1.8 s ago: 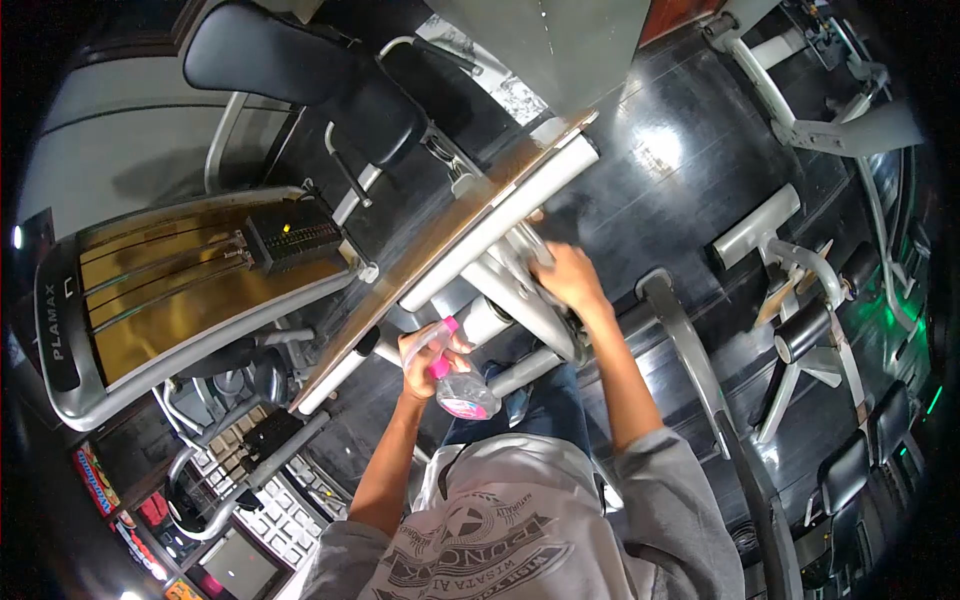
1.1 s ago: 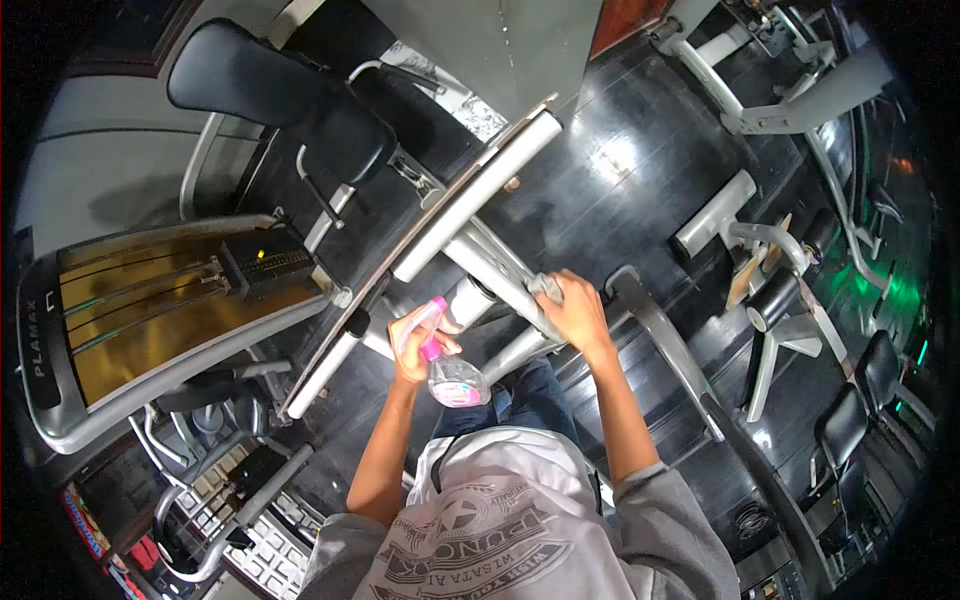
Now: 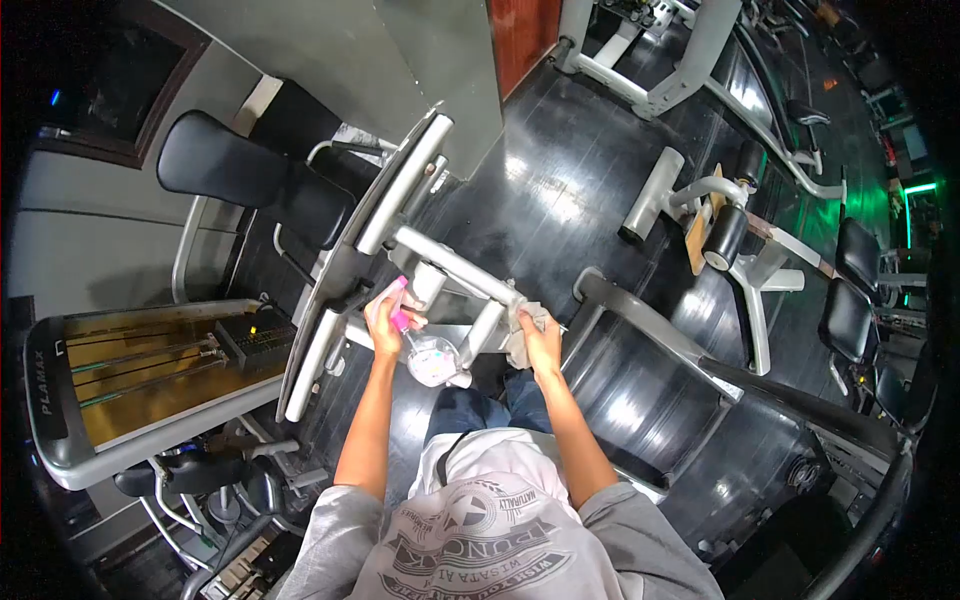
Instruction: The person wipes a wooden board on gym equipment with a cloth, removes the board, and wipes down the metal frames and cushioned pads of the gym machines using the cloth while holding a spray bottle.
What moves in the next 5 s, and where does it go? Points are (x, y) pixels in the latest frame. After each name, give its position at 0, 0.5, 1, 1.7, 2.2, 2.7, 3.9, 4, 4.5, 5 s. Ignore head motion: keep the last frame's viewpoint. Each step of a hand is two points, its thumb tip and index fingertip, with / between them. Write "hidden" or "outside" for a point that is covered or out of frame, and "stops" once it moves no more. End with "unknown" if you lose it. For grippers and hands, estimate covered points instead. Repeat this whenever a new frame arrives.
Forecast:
clear spray bottle with pink nozzle: (425, 348) (429, 350) (426, 349) (410, 356) (412, 355) (413, 354) (382, 384) (387, 383) (364, 387) (377, 374)
gray cleaning cloth: (525, 330) (474, 274) (503, 309) (472, 300) (483, 295) (466, 293) (452, 333) (457, 323) (399, 328) hidden
left hand: (388, 290)/(405, 280) (393, 290)/(410, 276) (401, 287)/(420, 282) (400, 283)/(421, 295) (401, 284)/(422, 295) (401, 284)/(427, 283) (392, 334)/(396, 333) (395, 329)/(397, 321) (368, 349)/(380, 353) (376, 337)/(387, 331)
right hand: (525, 308)/(523, 307) (468, 279)/(472, 260) (503, 318)/(502, 297) (479, 282)/(469, 277) (490, 285)/(484, 273) (479, 270)/(469, 270) (446, 331)/(458, 320) (451, 327)/(464, 313) (409, 338)/(396, 315) (412, 288)/(418, 278)

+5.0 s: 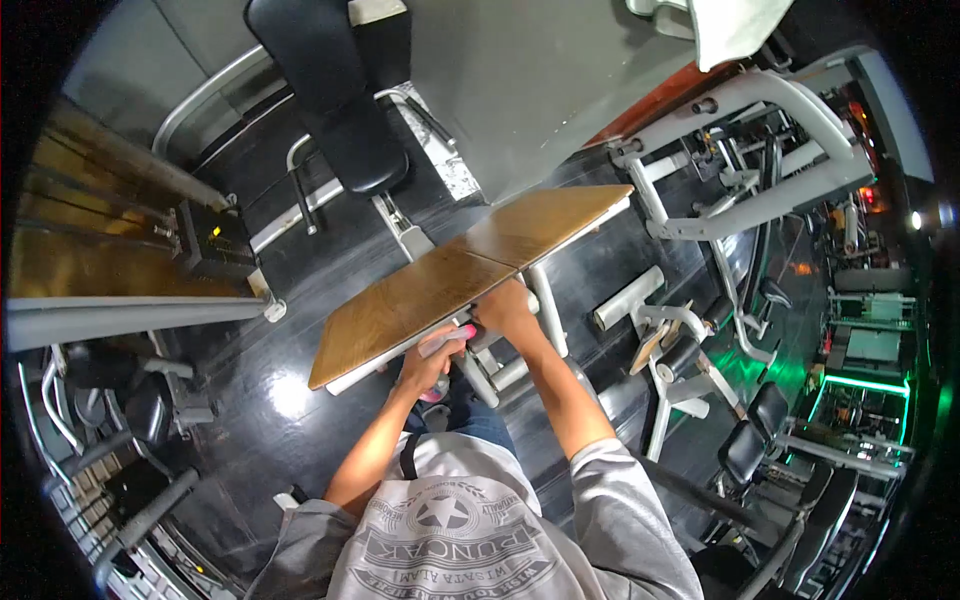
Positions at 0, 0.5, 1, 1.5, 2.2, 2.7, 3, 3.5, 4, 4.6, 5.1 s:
clear spray bottle with pink nozzle: (437, 372) (442, 368) (444, 370) (444, 372) (447, 375) (432, 404) (434, 401) (431, 430) (436, 437) (435, 434) (428, 431)
gray cleaning cloth: hidden hidden hidden (527, 312) (520, 334) (507, 339) (479, 338) (465, 367) (453, 323) (455, 322) (476, 367)
left hand: (459, 337)/(463, 333) (451, 343)/(459, 341) (448, 342)/(460, 331) (442, 341)/(454, 335) (443, 328)/(453, 330) (427, 357)/(433, 363) (425, 356)/(432, 365) (413, 387)/(424, 387) (416, 397)/(427, 396) (414, 397)/(422, 396) (409, 391)/(417, 389)
right hand: (482, 299)/(486, 292) (449, 292)/(443, 274) (444, 300)/(437, 284) (530, 316)/(527, 300) (522, 339)/(523, 320) (503, 344)/(502, 326) (485, 344)/(477, 325) (472, 371)/(461, 357) (447, 296)/(458, 290) (446, 304)/(455, 299) (479, 375)/(471, 356)

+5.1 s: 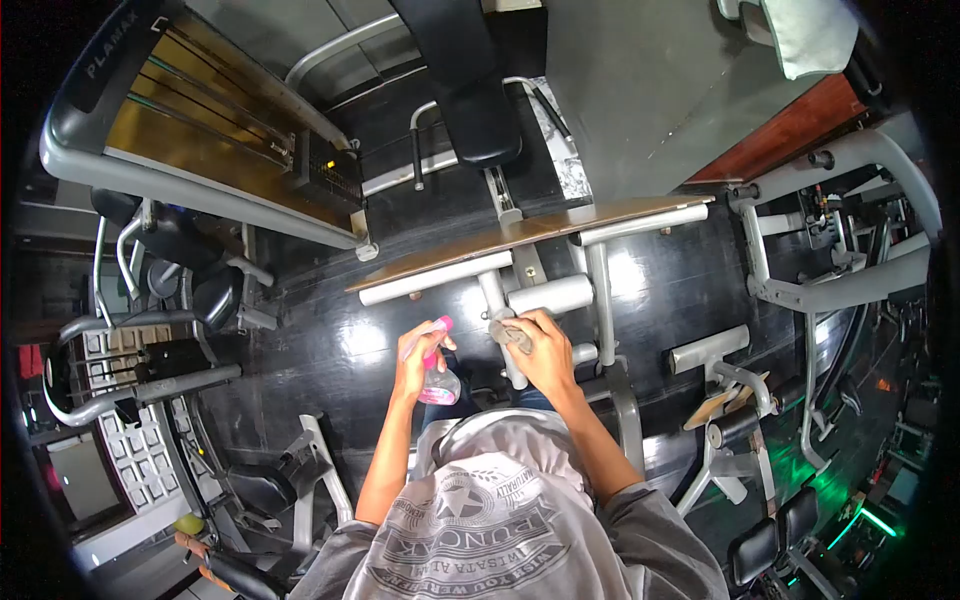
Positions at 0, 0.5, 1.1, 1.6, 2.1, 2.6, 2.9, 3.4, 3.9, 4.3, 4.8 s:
clear spray bottle with pink nozzle: (438, 375) (405, 381) (381, 380) (388, 387) (394, 392) (390, 388) (371, 386) (373, 378) (363, 374) stops
gray cleaning cloth: (510, 334) (485, 301) (494, 310) (533, 404) (510, 396) (472, 348) (488, 329) (492, 338) (476, 282) (488, 339) (462, 296)
left hand: (434, 329)/(445, 334) (410, 336)/(424, 344) (404, 340)/(414, 350) (418, 356)/(425, 363) (427, 362)/(432, 370) (418, 353)/(427, 362) (396, 348)/(403, 359) (396, 341)/(404, 353) (385, 338)/(393, 349) (381, 333)/(395, 341) (386, 333)/(401, 338)
right hand: (511, 344)/(508, 321) (486, 317)/(486, 292) (494, 317)/(495, 299) (528, 405)/(541, 395) (531, 382)/(521, 378) (482, 332)/(481, 326) (509, 324)/(508, 310) (509, 329)/(510, 318) (500, 276)/(490, 266) (506, 334)/(507, 323) (482, 292)/(473, 285)

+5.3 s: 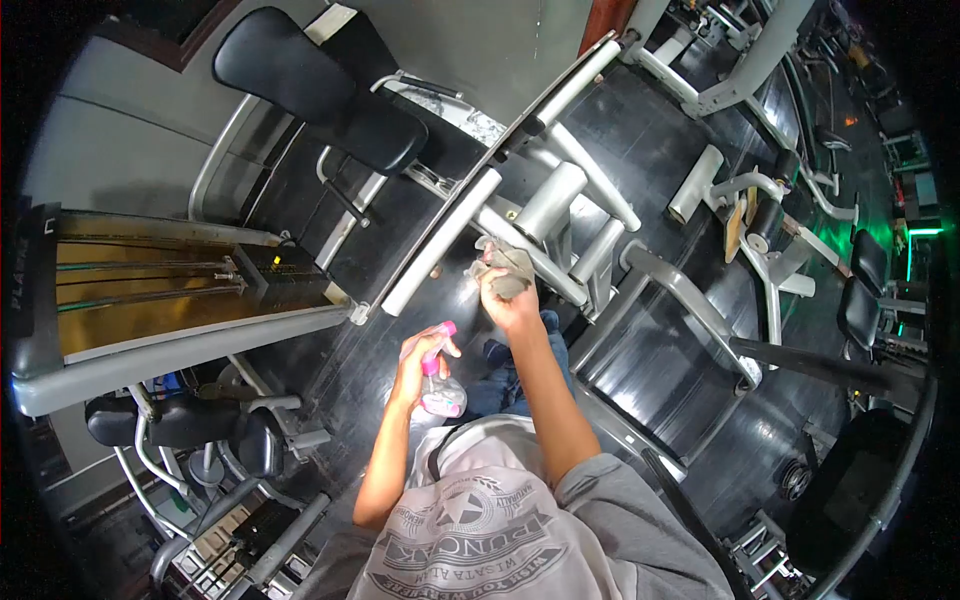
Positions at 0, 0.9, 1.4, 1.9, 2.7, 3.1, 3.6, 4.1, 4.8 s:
clear spray bottle with pink nozzle: (439, 384) (489, 372) (551, 322) (544, 303) (540, 303) (544, 297) (540, 301) (548, 292) (518, 277)
gray cleaning cloth: (502, 267) (615, 317) (663, 302) (644, 239) (622, 216) (576, 278) (600, 273) (581, 232) (562, 237)
left hand: (437, 333)/(453, 328) (502, 313)/(511, 320) (586, 254)/(575, 278) (565, 249)/(561, 266) (562, 253)/(562, 264) (566, 247)/(560, 265) (564, 253)/(556, 271) (550, 244)/(556, 254) (532, 230)/(535, 240)
right hand: (515, 246)/(494, 236) (629, 301)/(613, 297) (659, 291)/(658, 286) (643, 250)/(644, 223) (602, 234)/(603, 231) (589, 290)/(575, 271) (598, 282)/(595, 259) (582, 213)/(581, 208) (569, 225)/(563, 227)

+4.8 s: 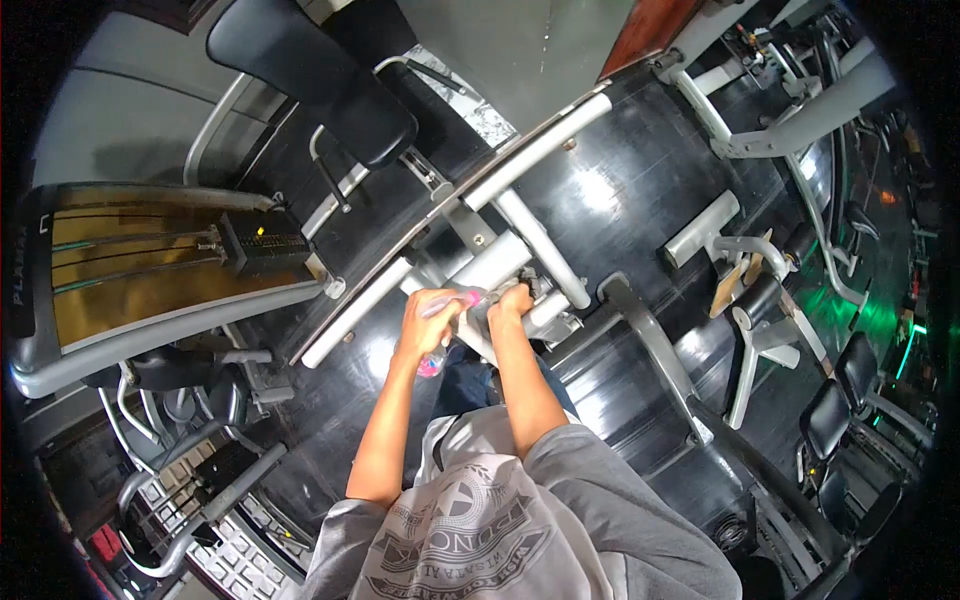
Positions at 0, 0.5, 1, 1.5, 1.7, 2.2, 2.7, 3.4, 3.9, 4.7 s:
clear spray bottle with pink nozzle: (434, 345) (432, 345) (431, 344) (433, 346) (432, 348) (433, 348) (470, 389) (472, 381) (480, 378) (489, 364)
gray cleaning cloth: (514, 285) (530, 295) (518, 295) (503, 300) (508, 297) (571, 336) (552, 397) (547, 411) (544, 341) (542, 342)
left hand: (457, 301)/(463, 306) (458, 306)/(460, 311) (461, 302)/(462, 309) (463, 298)/(463, 313) (460, 299)/(461, 314) (463, 292)/(472, 295) (517, 342)/(505, 357) (530, 340)/(509, 350) (520, 344)/(501, 358) (515, 345)/(496, 352)
right hand: (522, 277)/(520, 273) (534, 279)/(528, 274) (525, 285)/(516, 272) (522, 277)/(507, 270) (521, 273)/(518, 261) (578, 323)/(589, 303) (579, 389)/(571, 369) (562, 405)/(568, 389) (547, 336)/(562, 324) (548, 340)/(561, 329)

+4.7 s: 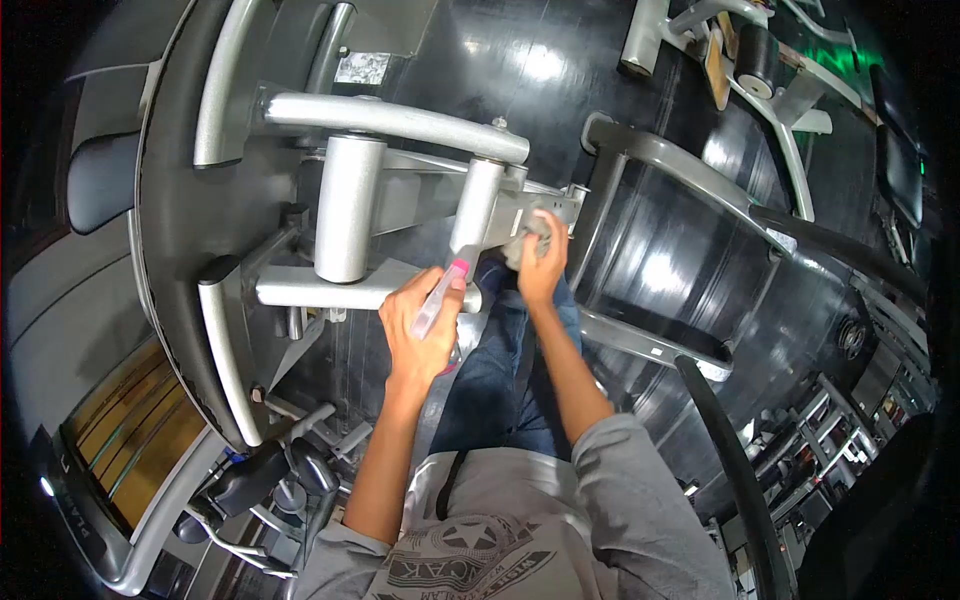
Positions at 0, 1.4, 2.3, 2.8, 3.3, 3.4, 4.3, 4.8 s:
clear spray bottle with pink nozzle: (439, 322) (444, 311) (443, 313) (444, 312) (447, 312) (448, 311) (440, 331) (429, 356)
gray cleaning cloth: (526, 240) (550, 237) (543, 244) (539, 209) (531, 194) (527, 203) (571, 246) (628, 245)
left hand: (457, 275)/(444, 298) (466, 278)/(452, 300) (467, 288)/(452, 300) (469, 289)/(454, 300) (471, 289)/(454, 298) (471, 288)/(453, 297) (469, 276)/(462, 296) (460, 260)/(466, 289)
right hand: (532, 233)/(539, 210) (552, 223)/(558, 217) (552, 229)/(546, 220) (541, 197)/(539, 180) (517, 184)/(518, 178) (518, 187)/(513, 176) (579, 222)/(565, 209) (653, 216)/(626, 195)

